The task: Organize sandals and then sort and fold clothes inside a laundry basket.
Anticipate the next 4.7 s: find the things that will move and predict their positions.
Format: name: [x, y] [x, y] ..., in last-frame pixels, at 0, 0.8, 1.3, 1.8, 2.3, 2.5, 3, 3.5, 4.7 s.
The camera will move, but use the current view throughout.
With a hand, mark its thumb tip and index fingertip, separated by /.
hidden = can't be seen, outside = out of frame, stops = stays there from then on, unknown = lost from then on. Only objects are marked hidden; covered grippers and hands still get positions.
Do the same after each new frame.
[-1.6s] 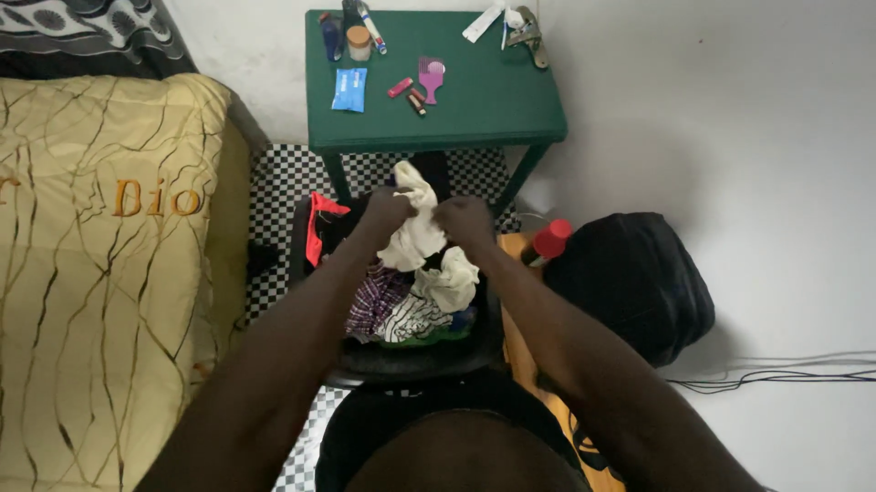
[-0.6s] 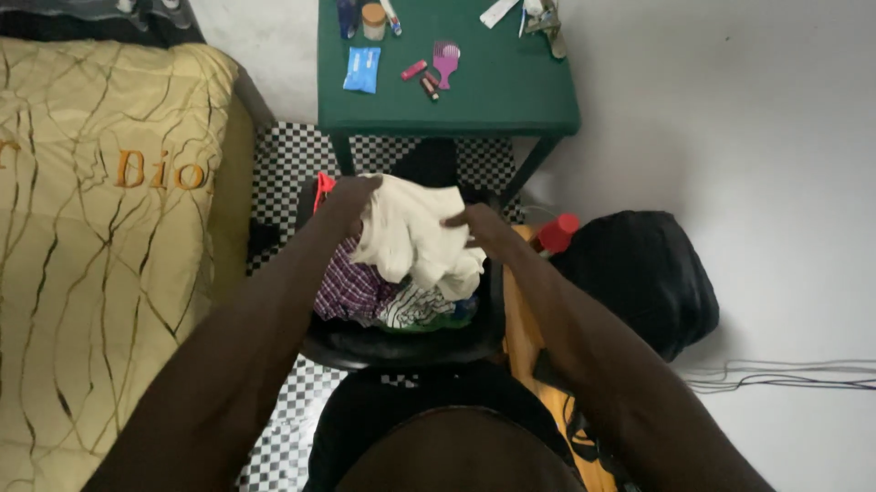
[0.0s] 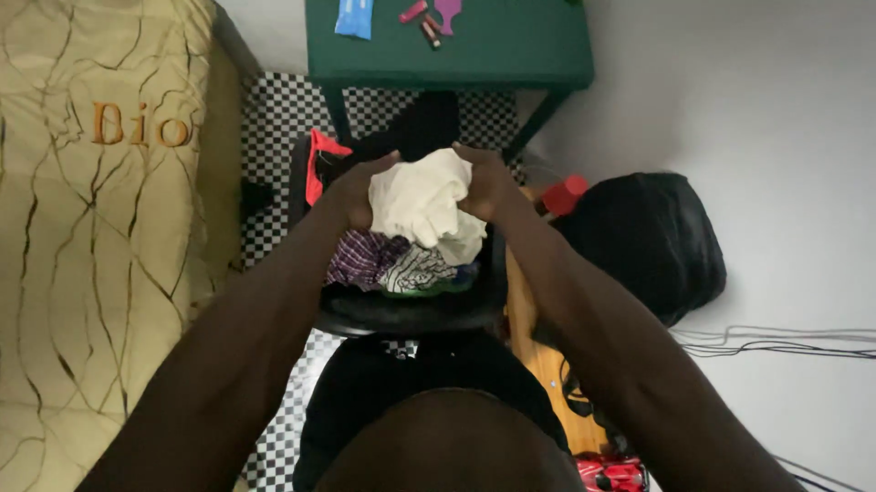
white cloth garment: [419, 195] [416, 214] [402, 208] [371, 185] [353, 227] [360, 248] [369, 219] [357, 212] [359, 251]
white cloth garment: [464, 242] [464, 242] [464, 242] [464, 242] [464, 242] [464, 242] [464, 242] [470, 210] [454, 193]
left hand: [393, 152]/[420, 175] [380, 220]/[375, 193] [357, 188]/[359, 178] [374, 179]/[373, 183] [341, 202]/[342, 194] [353, 223]/[342, 206] [378, 217]/[365, 226] [396, 219]/[382, 227] [437, 167]/[436, 162]
right hand: [460, 149]/[436, 157] [449, 211]/[456, 190] [436, 180]/[437, 179] [347, 223]/[356, 206] [410, 240]/[412, 236] [412, 247]/[418, 238] [428, 259]/[435, 249] [449, 242]/[448, 206] [458, 175]/[466, 174]

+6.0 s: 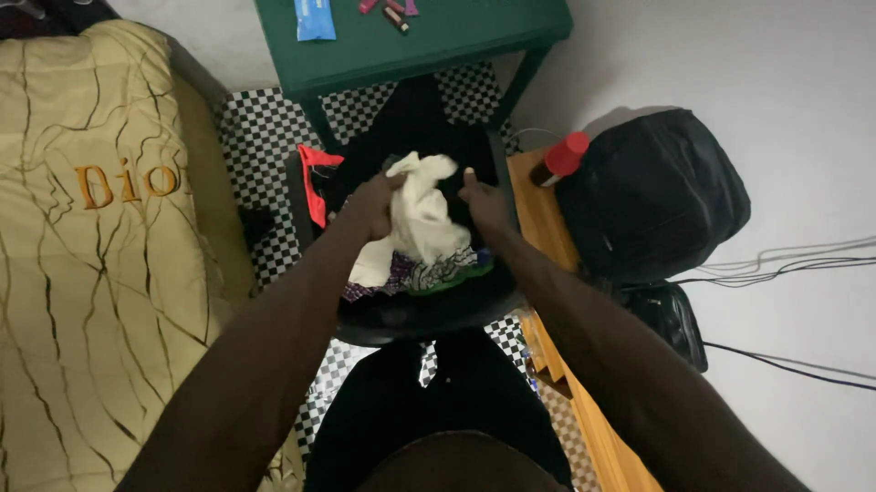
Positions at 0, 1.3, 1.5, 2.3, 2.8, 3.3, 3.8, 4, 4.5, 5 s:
white cloth garment: [424, 209] [428, 225] [430, 221] [440, 202] [431, 207] [411, 208] [367, 209] [355, 234] [370, 247] [372, 240]
left hand: [400, 174]/[412, 177] [385, 208]/[380, 189] [377, 205]/[384, 191] [388, 169]/[393, 173] [374, 220]/[372, 183] [368, 197]/[364, 199] [363, 203]/[362, 202] [339, 210]/[339, 203] [369, 232]/[374, 225] [368, 252]/[348, 225]
right hand: [468, 172]/[461, 194] [472, 189]/[470, 177] [477, 201]/[465, 192] [483, 179]/[479, 182] [475, 191]/[474, 190] [461, 181]/[456, 181] [364, 250]/[360, 233] [388, 249]/[388, 240] [378, 239]/[371, 233] [382, 249]/[401, 225]

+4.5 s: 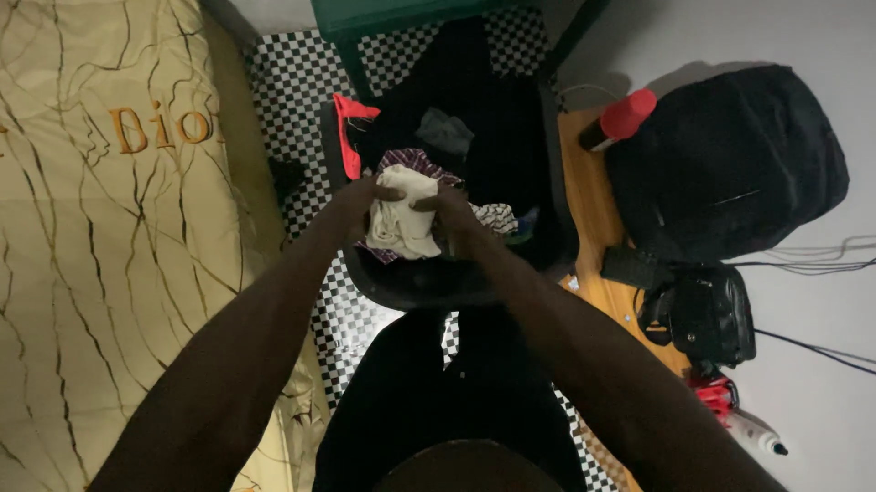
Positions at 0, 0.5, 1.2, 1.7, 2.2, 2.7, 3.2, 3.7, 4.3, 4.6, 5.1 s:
white cloth garment: [401, 236] [401, 236] [401, 236] [401, 236] [411, 247] [469, 242] [514, 224] hidden hidden hidden hidden
white cloth garment: [404, 209] [405, 198] [401, 188] [408, 191] [412, 199] [460, 200] [513, 184] [515, 167] [516, 158] [520, 160] [506, 168]
purple plaid garment: [411, 163] [411, 163] [411, 163] [411, 163] [411, 163] [411, 163] [411, 163] [411, 163] [411, 163] [405, 192] [406, 204]
left hand: [403, 192]/[408, 185] [400, 213]/[379, 184] [398, 223]/[381, 198] [399, 218]/[385, 197] [403, 213]/[398, 190] [449, 202]/[448, 188] [490, 182]/[488, 190] [498, 189]/[474, 176] [482, 179]/[476, 192] [433, 153]/[422, 151] [389, 212]/[375, 184]
right hand: [414, 200]/[406, 193] [415, 211]/[436, 187] [404, 212]/[429, 196] [413, 216]/[444, 179] [417, 228]/[433, 185] [464, 200]/[472, 172] [511, 188]/[497, 188] [508, 181]/[524, 168] [493, 203]/[501, 171] [456, 184]/[466, 167] [423, 209]/[449, 188]

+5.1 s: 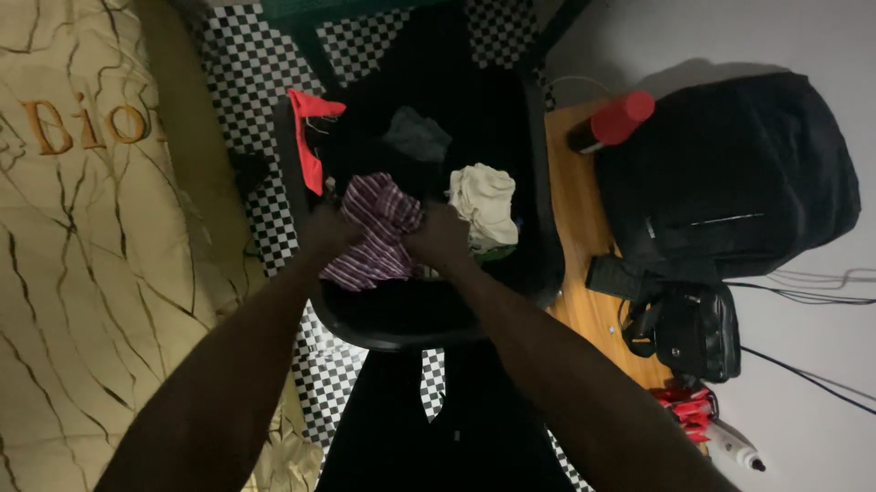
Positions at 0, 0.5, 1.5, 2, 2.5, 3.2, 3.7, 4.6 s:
purple plaid garment: [375, 230] [402, 209] [470, 203] [474, 201] [484, 201] stops
dark grey garment: [416, 135] [416, 135] [416, 135] [416, 135] [394, 205] [377, 235] [389, 215] [383, 194]
left hand: [358, 230]/[342, 197] [380, 208]/[381, 214] [458, 200]/[458, 201] [437, 211]/[402, 187] [401, 224]/[388, 202] [381, 269]/[370, 241] [395, 222]/[383, 207] [347, 166]/[349, 146]
right hand: [395, 235]/[425, 208] [444, 185]/[433, 180] [501, 196]/[528, 154] [462, 211]/[470, 177] [434, 221]/[434, 198] [403, 276]/[382, 231] [386, 240]/[390, 202] [425, 173]/[431, 155]

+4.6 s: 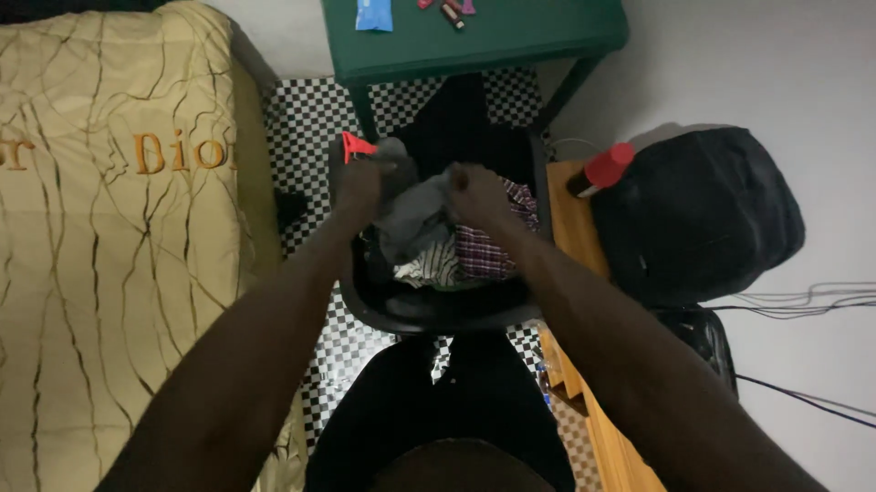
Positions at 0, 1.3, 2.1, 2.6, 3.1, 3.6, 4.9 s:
dark grey garment: [412, 212] [414, 194] [414, 180] [415, 180] [414, 174] [413, 181] [409, 150]
left hand: [389, 179]/[392, 165] [408, 180]/[397, 167] [381, 142]/[382, 136] [408, 128]/[404, 122] [361, 104]/[351, 118] [366, 120]/[354, 132] [392, 50]/[400, 62]
right hand: [451, 180]/[456, 169] [413, 103]/[409, 109] [480, 126]/[471, 125] [488, 171]/[499, 174] [488, 120]/[471, 125] [463, 118]/[455, 120] [419, 69]/[419, 78]

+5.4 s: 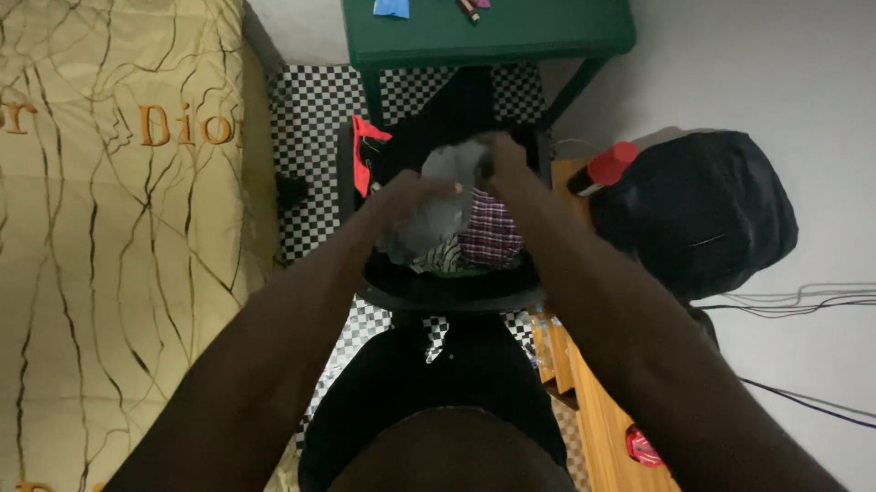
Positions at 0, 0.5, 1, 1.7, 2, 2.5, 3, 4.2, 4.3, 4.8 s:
dark grey garment: [438, 198] [456, 210] [448, 200] [447, 161] [427, 170] [405, 215] [396, 200] [392, 210] stops
left hand: [443, 193]/[426, 185] [466, 141]/[479, 152] [416, 126]/[421, 140] [404, 168]/[438, 224] [376, 143]/[420, 152] [383, 176]/[401, 195] [382, 181]/[362, 164] [401, 258]/[385, 210] [399, 253]/[384, 212] [404, 261]/[389, 217]
right hand: [480, 168]/[482, 141] [498, 124]/[463, 151] [488, 157]/[460, 170] [470, 122]/[469, 140] [455, 139]/[432, 163] [420, 194]/[435, 197] [397, 216]/[404, 186] [389, 246]/[390, 212] [391, 247]/[391, 213] [394, 251]/[389, 221]

